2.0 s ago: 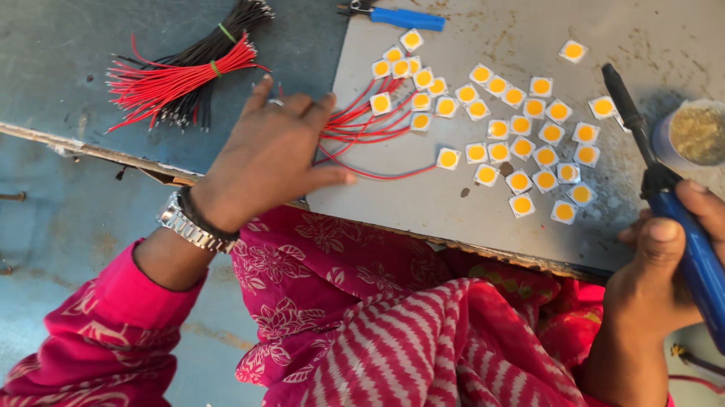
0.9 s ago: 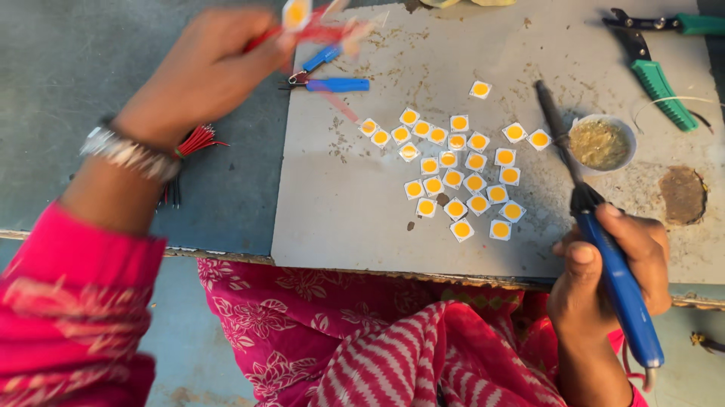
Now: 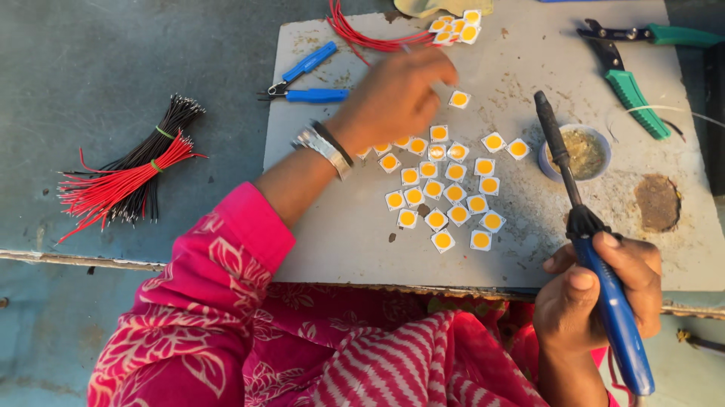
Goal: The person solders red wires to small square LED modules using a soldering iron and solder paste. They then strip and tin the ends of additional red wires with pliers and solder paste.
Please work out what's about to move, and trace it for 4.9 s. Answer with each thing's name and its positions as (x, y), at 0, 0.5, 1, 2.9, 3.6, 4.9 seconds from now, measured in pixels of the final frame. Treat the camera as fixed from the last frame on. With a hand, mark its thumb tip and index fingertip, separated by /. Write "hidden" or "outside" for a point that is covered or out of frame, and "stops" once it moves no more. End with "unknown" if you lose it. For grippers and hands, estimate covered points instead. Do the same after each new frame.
blue soldering iron: (591, 243) (592, 240) (596, 170) hidden hidden hidden
red wire bundle with green band: (127, 179) (127, 179) (127, 179) (344, 288) (331, 298) (306, 301)
left hand: (429, 91)/(445, 74) (407, 97)/(426, 62) (464, 209)/(468, 144) (369, 264)/(398, 267) (372, 272)/(380, 242) (357, 291)/(353, 254)
right hand: (581, 279)/(603, 245) (582, 273)/(607, 236) (605, 257)/(621, 226) (693, 235)/(694, 222) (405, 278)/(402, 265) (399, 313)/(396, 305)

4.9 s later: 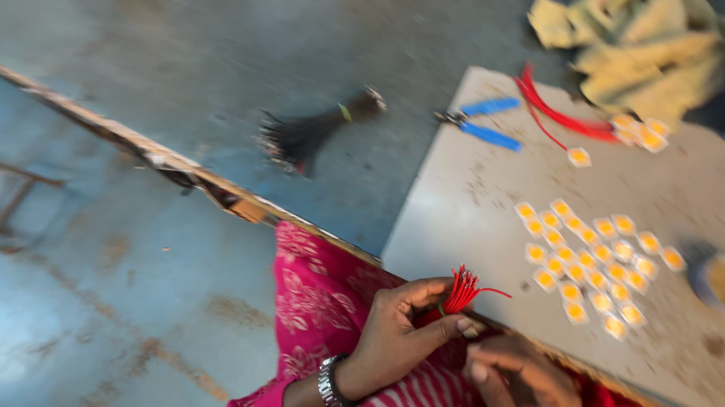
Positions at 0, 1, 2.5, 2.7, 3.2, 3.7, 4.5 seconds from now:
red wire bundle with green band: (446, 311) (491, 342) (483, 361) (483, 362) (480, 358) (482, 353) (477, 373)
left hand: (464, 322)/(465, 286) (496, 352)/(509, 322) (480, 374)/(492, 355) (481, 377)/(492, 354) (482, 364)/(486, 348) (482, 359)/(481, 343) (480, 340)/(500, 350)
right hand: (473, 359)/(475, 350) (511, 348)/(515, 329) (489, 358)/(491, 343) (489, 359)/(492, 342) (494, 354)/(496, 340) (496, 354)/(498, 344) (500, 355)/(498, 347)

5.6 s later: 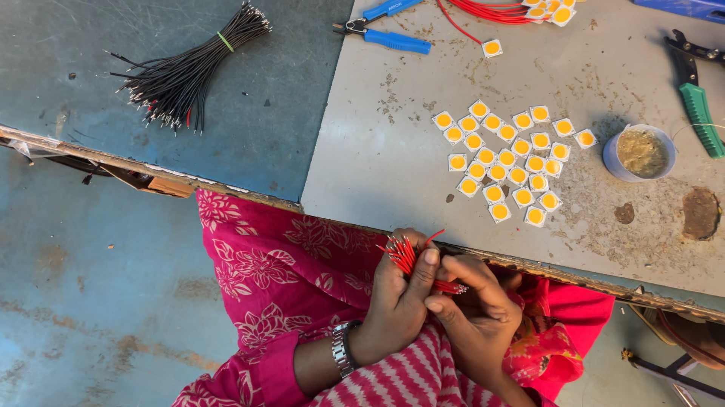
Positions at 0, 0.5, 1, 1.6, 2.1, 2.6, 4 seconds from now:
red wire bundle with green band: (406, 262) (409, 281) (203, 205) (212, 113) stops
small bunch of red wires: (446, 287) (466, 287) (474, 284) (485, 279) (471, 265) (470, 262) (432, 240)
left hand: (431, 255)/(433, 257) (439, 272)/(434, 269) (283, 185)/(267, 177) (471, 289)/(473, 308) (456, 275)/(452, 297) (460, 273)/(460, 286) (423, 246)/(430, 252)
right hand: (429, 301)/(446, 264) (491, 284)/(490, 279) unknown

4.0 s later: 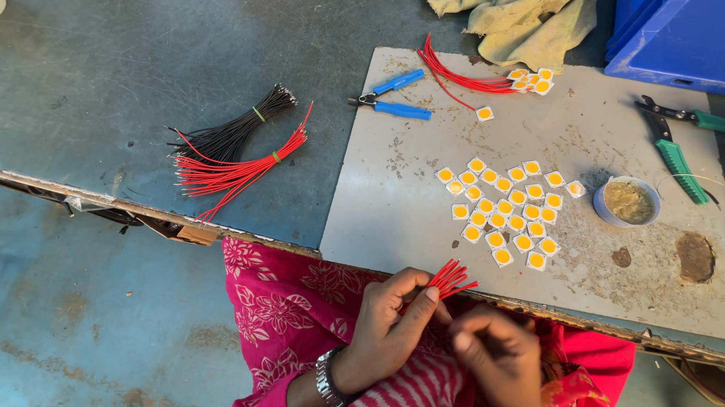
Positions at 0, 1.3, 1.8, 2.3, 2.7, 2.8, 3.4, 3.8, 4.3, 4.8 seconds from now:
small bunch of red wires: (442, 285) (458, 301) (460, 305) (460, 308) (460, 308) (460, 308) (457, 308) (456, 307) (455, 307) (466, 332)
left hand: (434, 291)/(441, 297) (444, 306)/(453, 316) (452, 314)/(455, 318) (452, 317)/(453, 320) (452, 320)/(453, 322) (452, 320)/(453, 324) (450, 319)/(451, 318) (446, 314)/(453, 313) (445, 313)/(451, 313) (459, 360)/(459, 363)
right hand: (453, 338)/(454, 332) (467, 309)/(452, 306) (463, 311)/(453, 303) (465, 311)/(452, 300) (469, 313)/(454, 303) (467, 314)/(455, 304) (464, 314)/(454, 303) (463, 312)/(455, 301) (463, 313)/(456, 302) (468, 315)/(458, 309)

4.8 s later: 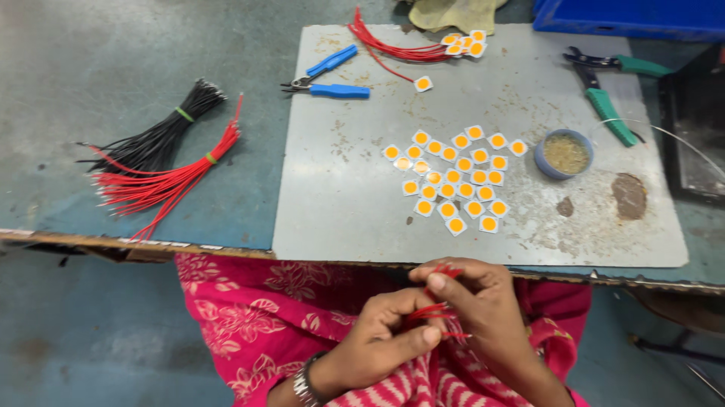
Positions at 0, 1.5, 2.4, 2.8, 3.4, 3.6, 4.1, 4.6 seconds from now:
small bunch of red wires: (435, 301) (371, 255) (395, 250) (398, 250) (401, 252) (404, 252) (413, 261) (339, 272)
green-handled wire stripper: (602, 80) hidden (456, 316) (455, 316) (457, 319) (458, 319) (461, 329) (606, 362)
left hand: (430, 330)/(432, 332) (388, 274)/(395, 274) (416, 272)/(412, 279) (419, 270)/(417, 280) (422, 273)/(421, 284) (423, 271)/(419, 281) (432, 282)/(430, 285) (401, 295)/(402, 296)

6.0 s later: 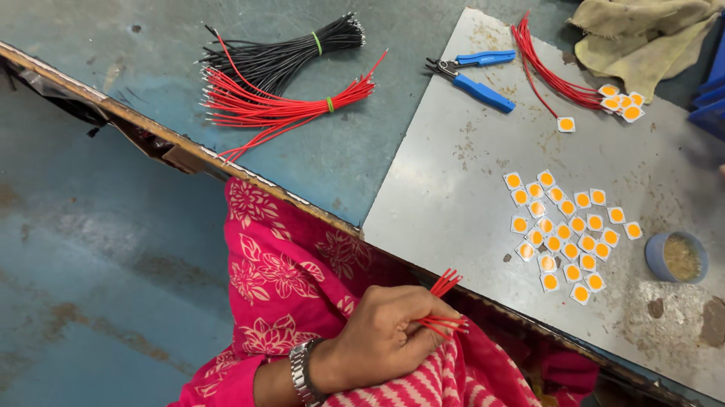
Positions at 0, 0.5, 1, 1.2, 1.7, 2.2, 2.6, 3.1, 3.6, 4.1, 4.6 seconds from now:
small bunch of red wires: (436, 303) (437, 309) (435, 312) (438, 314) (438, 322) (430, 306) (435, 296) (433, 288) (436, 287) (444, 294) (458, 300)
left hand: (444, 329)/(451, 317) (452, 336)/(452, 332) (447, 341)/(447, 334) (447, 343)/(450, 335) (452, 354)/(455, 345) (440, 328)/(439, 283) (436, 307)/(447, 281) (427, 290)/(447, 296) (428, 287)/(447, 301) (437, 293)/(459, 298) (456, 309)/(450, 324)

